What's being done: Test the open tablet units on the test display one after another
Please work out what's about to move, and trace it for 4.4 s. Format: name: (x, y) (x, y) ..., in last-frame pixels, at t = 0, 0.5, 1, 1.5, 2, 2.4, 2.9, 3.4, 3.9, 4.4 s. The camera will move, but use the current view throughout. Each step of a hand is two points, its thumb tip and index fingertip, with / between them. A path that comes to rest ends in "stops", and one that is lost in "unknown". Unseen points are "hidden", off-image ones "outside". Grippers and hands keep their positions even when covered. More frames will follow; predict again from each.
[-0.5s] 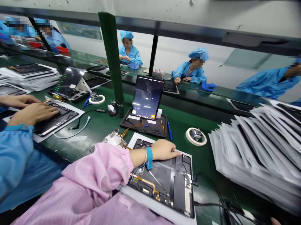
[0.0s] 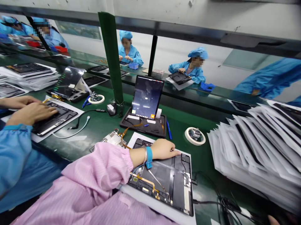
open tablet unit on white sheet: (159, 174) (159, 174) (157, 175) (153, 172) stops
blue pen: (168, 129) (168, 129) (168, 129) (174, 119) (211, 181) (211, 181) (215, 183) (167, 136) stops
orange flex ribbon cable: (137, 153) (137, 153) (137, 153) (137, 153) (137, 153) (148, 160) (148, 158) (145, 157) stops
left hand: (181, 154)/(171, 153) (181, 154)/(171, 154) (181, 156)/(173, 153) (131, 111)/(129, 111) (154, 143)/(147, 140) (149, 164)/(146, 155) (145, 162)/(146, 157) (144, 157)/(146, 160) stops

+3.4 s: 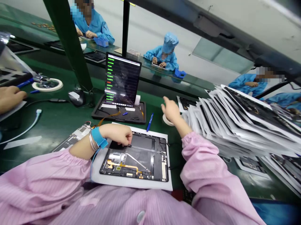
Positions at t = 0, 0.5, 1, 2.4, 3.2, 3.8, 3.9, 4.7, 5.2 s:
open tablet unit on white sheet: (136, 156) (135, 158) (136, 157) (142, 88) stops
open tablet unit on white sheet: (187, 104) (187, 104) (187, 104) (180, 100) (174, 97) (149, 124) (146, 161) (141, 158) (141, 158)
orange flex ribbon cable: (127, 144) (127, 144) (127, 144) (102, 123) (102, 124) (113, 131) (114, 133) (130, 143) (131, 145)
left hand: (127, 145)/(128, 147) (126, 144)/(128, 146) (127, 144)/(129, 146) (128, 117)/(129, 118) (128, 116)/(130, 118) (117, 104)/(119, 106) (119, 104)/(120, 105) (128, 143)/(131, 145) (129, 145)/(131, 146)
right hand: (163, 106)/(163, 99) (150, 130)/(154, 130) (148, 133)/(151, 135) (174, 102)/(176, 101) (170, 97)/(173, 95) (157, 147)/(156, 148) (136, 185)/(136, 182) (134, 145)/(135, 145) (133, 144)/(135, 145)

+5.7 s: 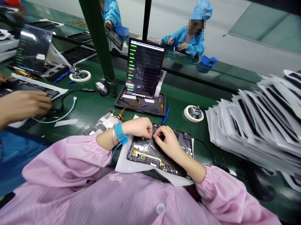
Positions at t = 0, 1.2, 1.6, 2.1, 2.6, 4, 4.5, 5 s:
black USB cable: (222, 167) hidden hidden (208, 165) (211, 159) (214, 165) stops
thin black cable with angled plug: (200, 142) (200, 142) (200, 142) (200, 142) (200, 142) (195, 147) (196, 138) (196, 139)
orange flex ribbon cable: (150, 137) (142, 133) (152, 139) (139, 135) stops
left hand: (149, 137)/(149, 139) (148, 97)/(147, 86) (163, 113)/(160, 111) (176, 131)/(171, 129) (176, 132)/(170, 131) (177, 131)/(173, 133) (179, 126)/(175, 127) (178, 128)/(171, 131)
right hand: (155, 136)/(156, 137) (156, 136)/(156, 138) (157, 139)/(156, 139) (203, 169)/(200, 164) (204, 157)/(199, 156) (191, 148)/(192, 146) (192, 139)/(190, 138) (191, 136)/(194, 138)

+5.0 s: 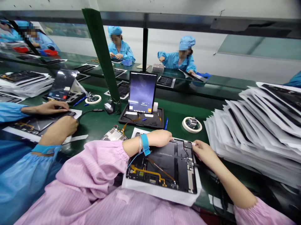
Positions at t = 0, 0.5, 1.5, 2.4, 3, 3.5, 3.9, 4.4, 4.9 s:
black USB cable: (199, 166) (197, 164) (200, 167) (197, 171) (194, 169) (194, 169) stops
thin black cable with angled plug: (194, 149) (201, 152) stops
left hand: (174, 138)/(169, 142) (172, 143)/(166, 145) (172, 145)/(166, 148) (169, 137)/(168, 139) (134, 106)/(128, 102) (142, 110)/(140, 100) (145, 111)/(144, 100) (148, 105)/(147, 95) (177, 143)/(173, 145)
right hand: (190, 146)/(193, 148) (195, 169)/(191, 168) (200, 172)/(198, 171) (199, 173)/(197, 173) (197, 174)/(197, 170) unknown

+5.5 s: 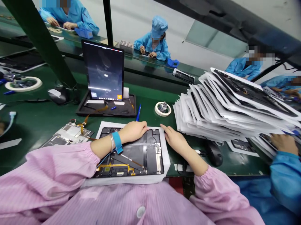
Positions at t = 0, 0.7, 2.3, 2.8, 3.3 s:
black USB cable: (165, 149) (164, 145) (158, 151) stops
right hand: (167, 134)/(162, 126) (164, 145)/(165, 146) unknown

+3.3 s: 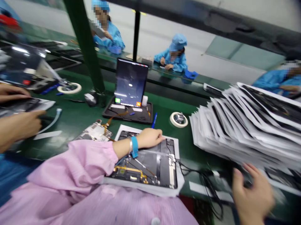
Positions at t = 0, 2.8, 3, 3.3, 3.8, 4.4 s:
blue pen: (154, 121) (154, 121) (154, 121) (154, 121) (154, 122) (196, 157)
black computer mouse: (245, 177) hidden (239, 175) stops
left hand: (165, 138)/(159, 139) (165, 138)/(159, 138) (165, 138)/(160, 138) (165, 138)/(159, 138) (127, 96)/(128, 94) unknown

